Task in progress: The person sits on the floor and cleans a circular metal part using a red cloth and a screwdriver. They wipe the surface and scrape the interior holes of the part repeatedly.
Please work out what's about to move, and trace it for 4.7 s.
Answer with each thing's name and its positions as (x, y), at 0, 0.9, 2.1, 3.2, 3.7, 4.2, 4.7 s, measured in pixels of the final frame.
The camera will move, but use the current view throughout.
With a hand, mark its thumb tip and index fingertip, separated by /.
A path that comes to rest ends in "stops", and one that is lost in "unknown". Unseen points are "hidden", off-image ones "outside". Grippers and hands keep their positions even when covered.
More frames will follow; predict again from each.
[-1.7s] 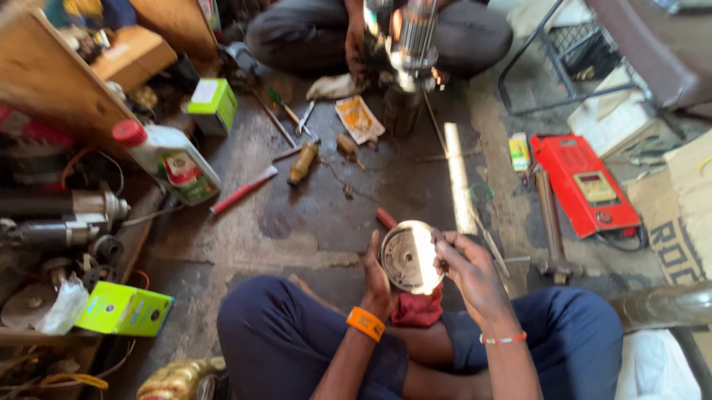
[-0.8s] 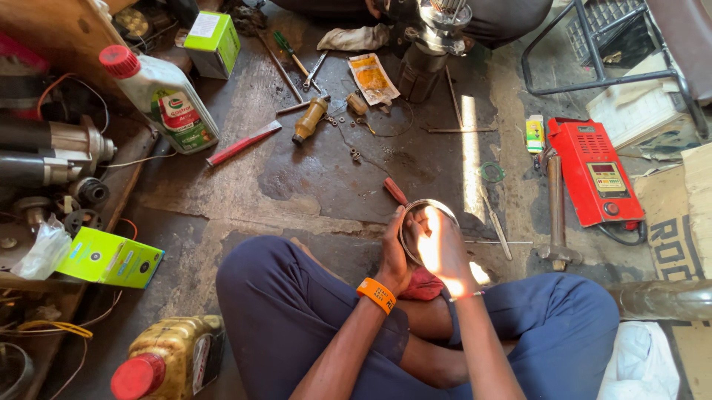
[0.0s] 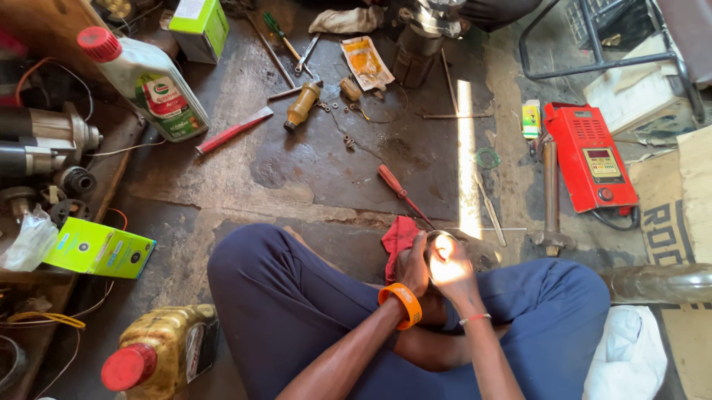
round metal cup-shaped housing: (438, 256) (443, 262) (445, 258) (395, 196) (388, 196) stops
left hand: (420, 234)/(429, 263) (422, 241)/(426, 256) (429, 238)/(431, 266) (362, 186)/(378, 183) (358, 187)/(377, 191) (361, 182)/(377, 186) (358, 185)/(373, 183)
right hand: (434, 249)/(436, 246) (435, 255)/(436, 255) (440, 247)/(433, 248) (374, 192)/(376, 197) (368, 198)/(374, 202) (366, 196)/(369, 204) (361, 201)/(366, 206)

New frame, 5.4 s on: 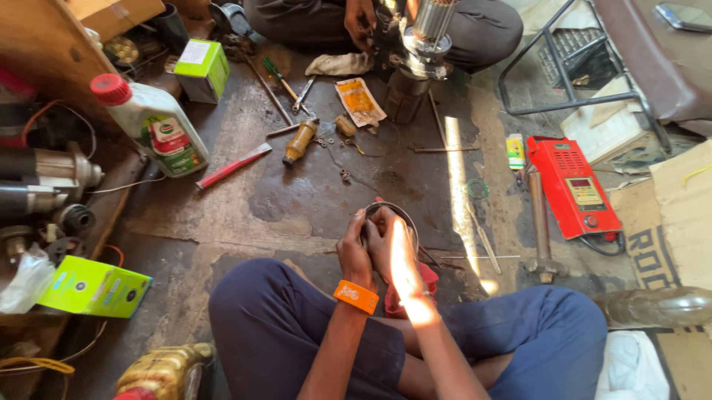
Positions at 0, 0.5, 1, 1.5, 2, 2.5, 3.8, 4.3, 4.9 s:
round metal cup-shaped housing: (389, 229) (389, 227) (388, 225) (384, 220) (374, 221) (382, 220) (405, 216) (403, 219) (417, 237)
thin metal scraping tool: hidden hidden hidden hidden (443, 256) (429, 259) (419, 291) (461, 260) (408, 239)
left hand: (356, 216)/(370, 211) (358, 214)/(375, 214) (358, 212)/(374, 212) (355, 207)/(371, 215) (339, 209)/(348, 199) (338, 214)/(355, 203) (378, 214)/(386, 199) (377, 214)/(385, 205) (379, 225)/(397, 219)
right hand: (370, 224)/(374, 229) (368, 221)/(369, 226) (367, 221)/(370, 223) (363, 224)/(368, 226) (453, 253)/(445, 258) (427, 273)/(428, 283) (415, 278)/(415, 285) (458, 268)/(453, 270) (403, 233)/(407, 230)

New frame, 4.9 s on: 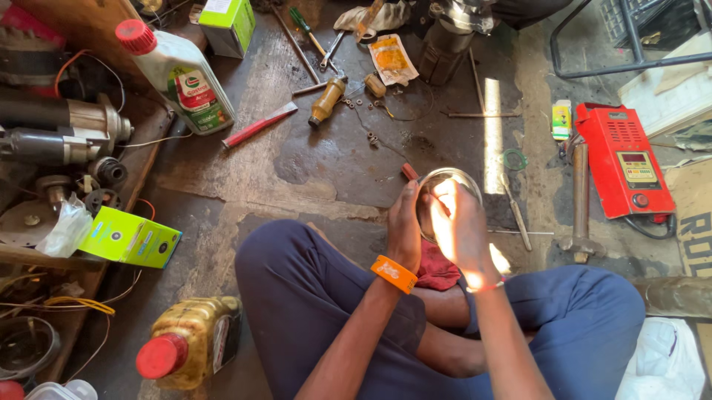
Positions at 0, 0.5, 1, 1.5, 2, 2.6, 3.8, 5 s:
round metal cup-shaped housing: (447, 202) (440, 202) (441, 199) (439, 196) (440, 197) (436, 193) (432, 193) (425, 194)
left hand: (408, 187)/(427, 182) (408, 188)/(428, 194) (415, 187)/(431, 190) (406, 182)/(426, 183) (404, 179)/(424, 197) (403, 175)/(421, 191) (399, 185)/(420, 188) (401, 185)/(417, 196)
right hand: (433, 197)/(437, 194) (427, 195)/(435, 201) (433, 195)/(435, 200) (433, 186)/(434, 194) (423, 190)/(427, 193) (419, 186)/(423, 194) (411, 189)/(412, 192) (412, 191)/(412, 198)

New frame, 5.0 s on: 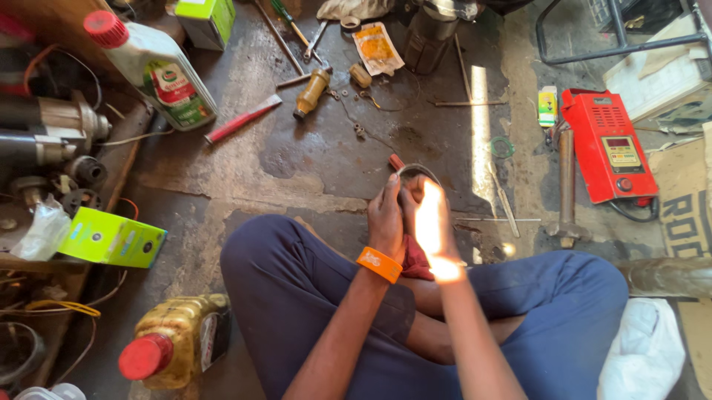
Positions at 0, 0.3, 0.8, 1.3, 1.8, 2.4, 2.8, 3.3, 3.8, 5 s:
left hand: (391, 180)/(408, 191) (390, 182)/(408, 185) (392, 180)/(411, 182) (390, 176)/(407, 187) (393, 173)/(410, 184) (396, 173)/(416, 182) (393, 173)/(411, 176) (387, 175)/(405, 178) (390, 176)/(405, 177) (382, 179)/(396, 180)

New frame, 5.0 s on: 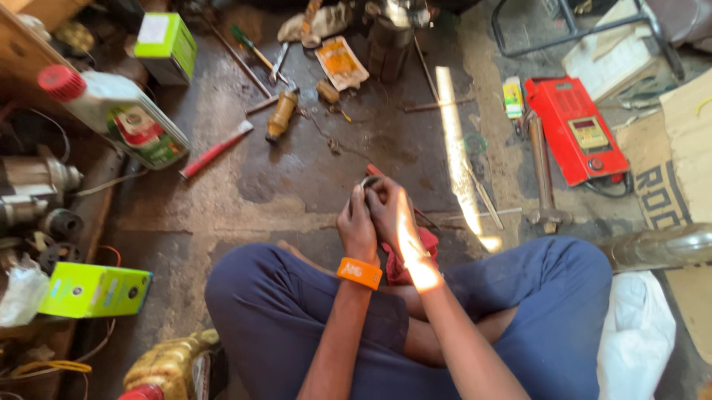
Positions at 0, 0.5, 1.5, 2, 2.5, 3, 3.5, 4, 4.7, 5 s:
right hand: (367, 192)/(368, 196) (363, 195)/(367, 202) (363, 199)/(369, 205) (362, 201)/(368, 209) (367, 195)/(369, 200) (384, 189)/(384, 200) (377, 194)/(378, 199) (365, 195)/(367, 201) (361, 200)/(365, 208) (362, 189)/(363, 197)

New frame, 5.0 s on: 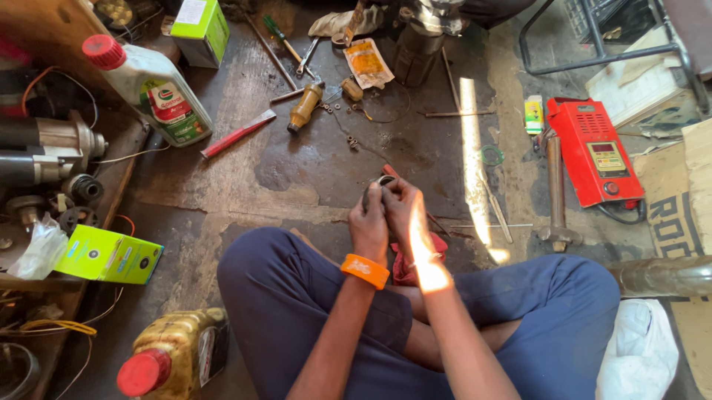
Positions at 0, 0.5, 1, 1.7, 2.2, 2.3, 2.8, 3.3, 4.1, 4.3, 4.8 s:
round metal cup-shaped housing: (387, 196) (384, 197) (383, 195) (387, 201) (407, 214) (427, 232) (430, 214) (409, 203) (426, 209) stops
thin metal scraping tool: hidden hidden hidden hidden (462, 200) (462, 204) (460, 221) (457, 237) (438, 224) (433, 221) (417, 211)
left hand: (372, 186)/(385, 194) (373, 187)/(384, 190) (368, 187)/(383, 194) (373, 188)/(387, 194) (387, 187)/(399, 201) (404, 194)/(416, 204) (412, 195)/(418, 201) (365, 186)/(390, 172) (385, 189)/(404, 186) (387, 193)/(400, 183) (388, 187)/(409, 200)
right hand: (378, 188)/(378, 196) (377, 194)/(378, 203) (379, 193)/(380, 200) (379, 198)/(380, 205) (450, 198)/(446, 205) (454, 202)/(449, 208) (451, 221)/(438, 216) (457, 212)/(449, 212) (481, 191)/(479, 184) (432, 197)/(430, 190) (409, 205)/(409, 203)

